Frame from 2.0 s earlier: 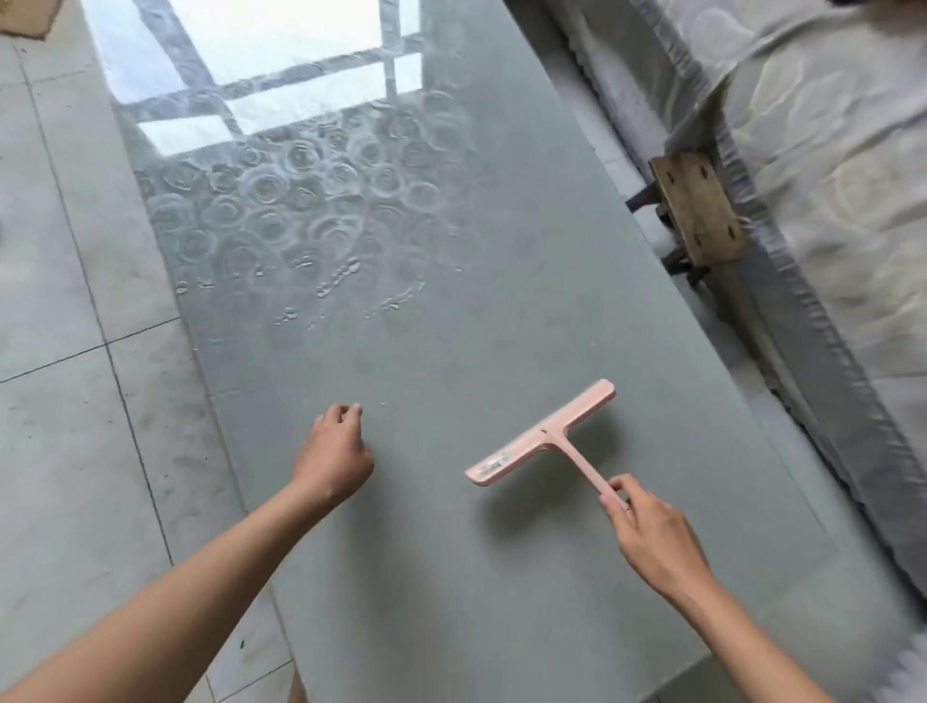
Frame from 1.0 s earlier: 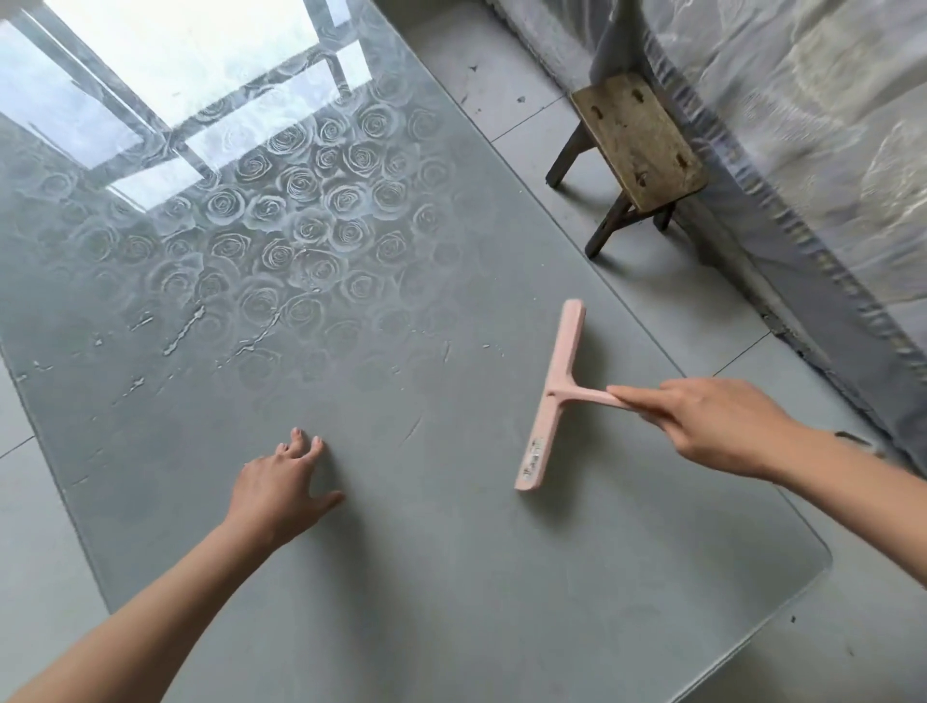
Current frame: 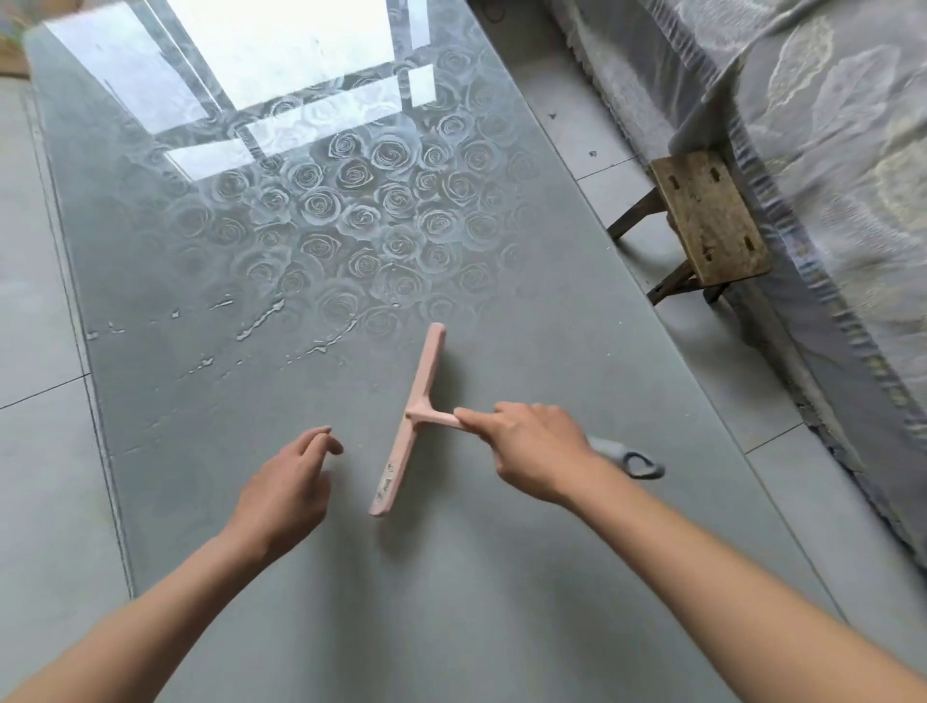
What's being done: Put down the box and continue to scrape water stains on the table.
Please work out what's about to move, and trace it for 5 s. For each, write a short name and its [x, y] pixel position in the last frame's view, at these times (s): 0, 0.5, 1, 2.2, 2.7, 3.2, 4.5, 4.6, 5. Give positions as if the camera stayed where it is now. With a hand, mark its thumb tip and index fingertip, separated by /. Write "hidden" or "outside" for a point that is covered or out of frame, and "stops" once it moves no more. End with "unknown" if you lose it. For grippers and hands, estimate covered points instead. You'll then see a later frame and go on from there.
pink squeegee with gray handle: [439, 417] [371, 413] [345, 430] [447, 453] [680, 478] [621, 397] [656, 363] [649, 363] [615, 369]
left hand: [326, 467]/[338, 443] [262, 495]/[232, 434] [213, 497]/[205, 443] [178, 473]/[205, 429] [441, 463]/[434, 395] [485, 454]/[463, 379] [458, 413]/[429, 330] stops
right hand: [490, 426]/[449, 404] [425, 425]/[383, 401] [396, 443]/[358, 413] [481, 501]/[475, 459] [741, 533]/[705, 481] [667, 431]/[630, 388] [716, 365]/[665, 348] [708, 370]/[661, 350] [669, 391]/[636, 356]

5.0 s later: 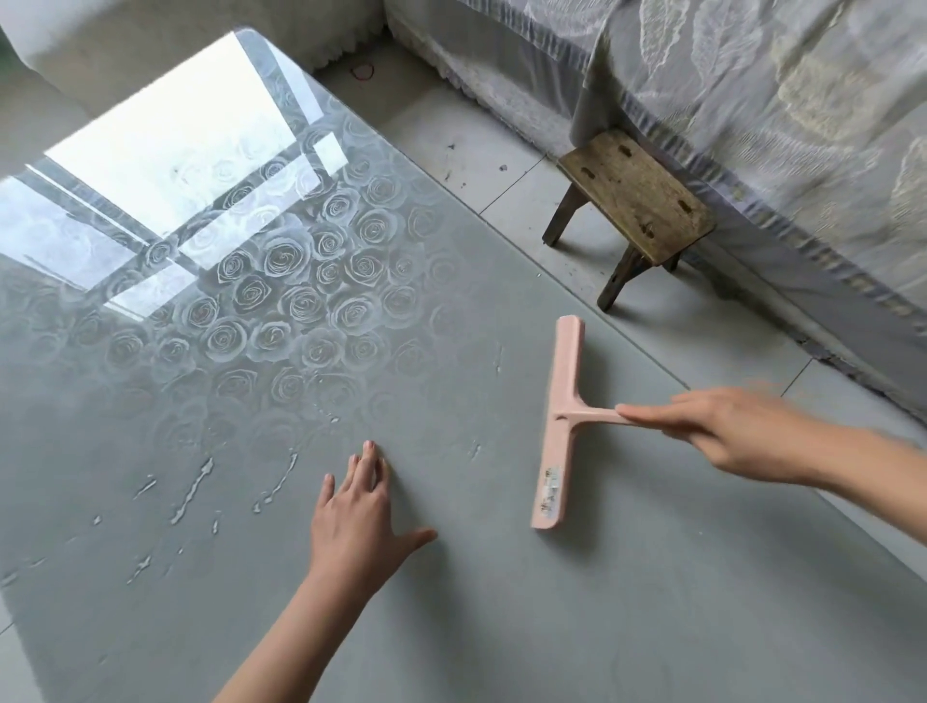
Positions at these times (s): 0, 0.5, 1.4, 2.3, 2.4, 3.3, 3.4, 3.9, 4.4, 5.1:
pink squeegee with gray handle: [589, 415] [520, 387] [286, 469] [438, 437] [518, 447] [668, 483] [689, 489] [665, 523] [579, 509] [443, 499]
left hand: [439, 517]/[379, 439] [329, 540]/[309, 488] [241, 613]/[253, 543] [261, 616]/[261, 527] [298, 584]/[301, 504] [566, 548]/[518, 458] [564, 551]/[517, 457] [554, 518]/[525, 458] [450, 560]/[422, 494] [357, 614]/[339, 528]
right hand: [658, 419]/[606, 395] [573, 380]/[526, 374] [352, 449]/[295, 454] [503, 426]/[446, 426] [585, 440]/[527, 433] [736, 487]/[672, 456] [767, 490]/[701, 456] [732, 520]/[671, 503] [648, 511]/[588, 495] [506, 491]/[435, 475]

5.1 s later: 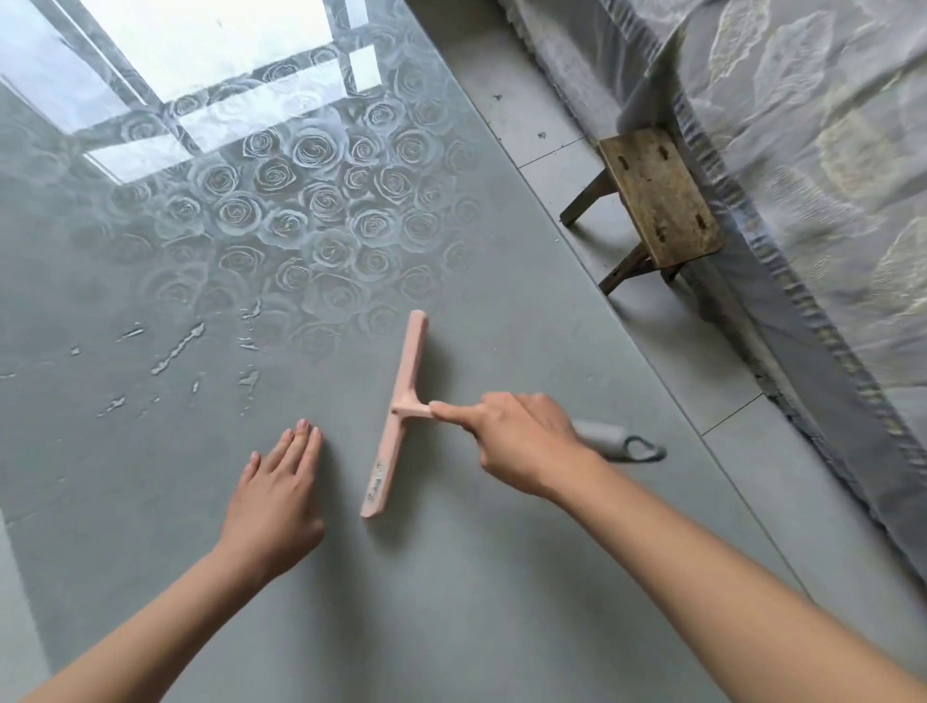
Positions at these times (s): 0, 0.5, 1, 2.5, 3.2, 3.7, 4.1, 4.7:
pink squeegee with gray handle: [422, 410] [379, 445] [360, 468] [78, 526] [112, 497] [194, 435] [336, 357] [321, 393]
left hand: [313, 496]/[313, 418] [292, 486]/[303, 414] [140, 550]/[145, 474] outside/[53, 584] outside [47, 595]/[55, 516] [73, 552]/[68, 484] [60, 567]/[69, 489]
right hand: [479, 418]/[419, 388] [440, 454]/[387, 427] [416, 482]/[372, 455] [122, 600]/[87, 520] [143, 549]/[116, 500] [244, 462]/[206, 436] [383, 343]/[346, 342] [374, 428]/[327, 385]

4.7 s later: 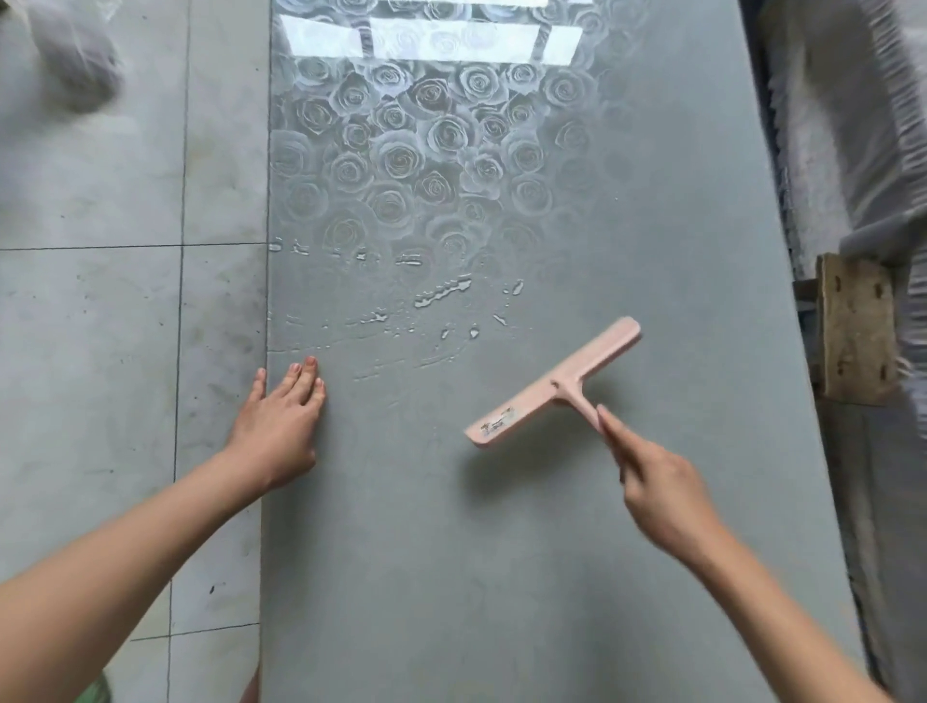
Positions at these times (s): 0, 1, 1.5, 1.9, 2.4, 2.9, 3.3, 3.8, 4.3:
pink squeegee with gray handle: [579, 403] outside outside outside outside outside outside outside [415, 658]
left hand: [300, 436]/[318, 371] [330, 498]/[375, 442] [358, 662]/[399, 598] [360, 675]/[398, 614] [350, 674]/[395, 613] [351, 645]/[401, 628] [325, 631]/[376, 612] [294, 593]/[287, 525] [289, 549]/[263, 496]
right hand: [619, 457]/[593, 401] outside outside outside outside outside outside outside outside/[425, 615]

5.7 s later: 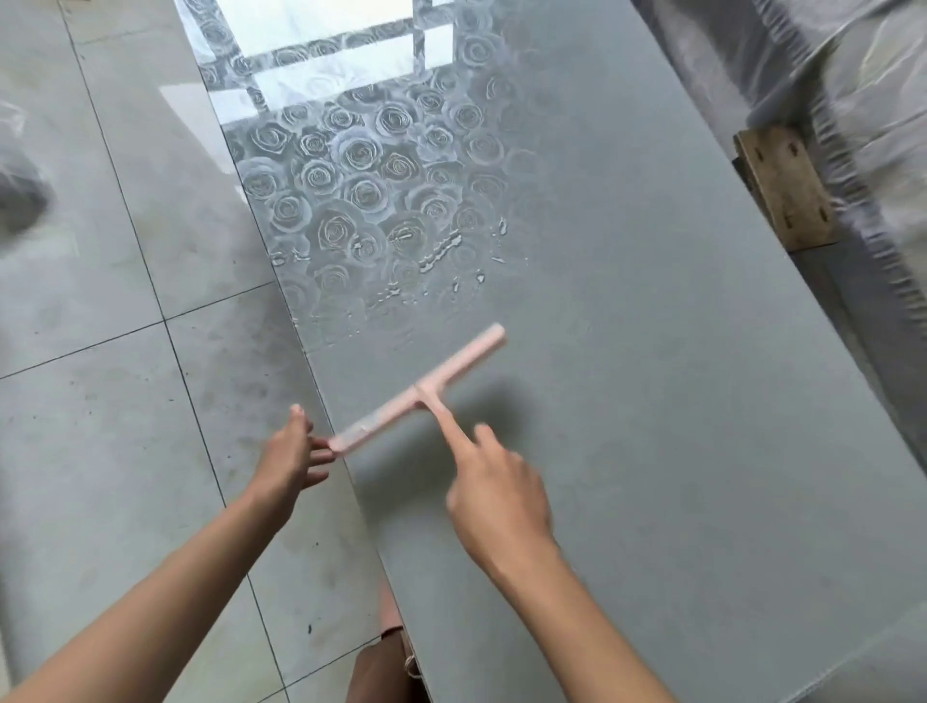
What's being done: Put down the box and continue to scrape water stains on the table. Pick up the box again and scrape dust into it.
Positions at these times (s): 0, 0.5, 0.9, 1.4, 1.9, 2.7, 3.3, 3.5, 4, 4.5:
pink squeegee with gray handle: [437, 407] [448, 438] [424, 378] [166, 545] hidden outside outside outside outside outside
left hand: [296, 404]/[315, 420] [301, 409]/[325, 429] [256, 419]/[281, 435] [22, 626]/[35, 638] outside outside outside outside outside outside
right hand: [473, 470]/[438, 380] [480, 508]/[457, 415] [453, 424]/[421, 349] [245, 616]/[189, 509] unknown

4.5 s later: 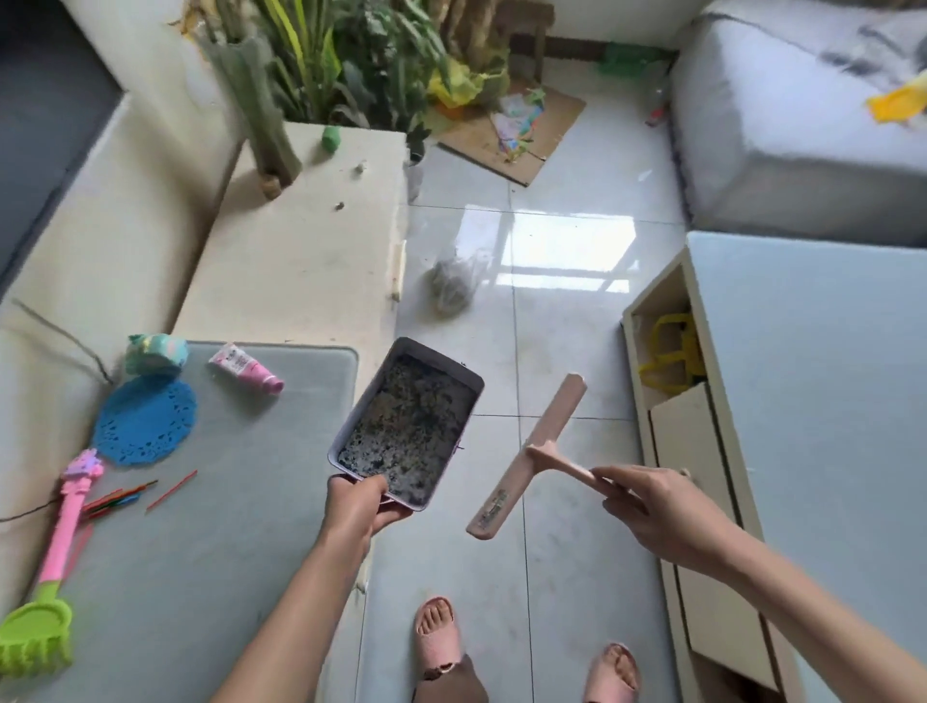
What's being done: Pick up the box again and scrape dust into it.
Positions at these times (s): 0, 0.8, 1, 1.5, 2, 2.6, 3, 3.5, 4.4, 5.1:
pink squeegee with gray handle: [559, 462] [922, 588] outside outside [852, 529] [835, 526] [864, 533] [829, 522] [801, 518] [839, 519]
lilac rectangular box with dust inside: [407, 425] [701, 517] [715, 528] [716, 518] [714, 512] [709, 507] [708, 503] stops
left hand: [384, 492]/[385, 475] [716, 577]/[730, 577] [737, 580]/[751, 581] [738, 569]/[746, 562] [734, 564]/[744, 559] [734, 560]/[739, 552] [735, 556]/[738, 548] [738, 553]/[740, 544] [739, 554]/[742, 546] [733, 556]/[732, 548]
right hand: [603, 498]/[587, 480] outside outside outside [874, 522]/[852, 515] [862, 525]/[842, 520] [904, 559]/[897, 550] [867, 547]/[861, 542] [842, 531]/[830, 535] [889, 534]/[848, 510]

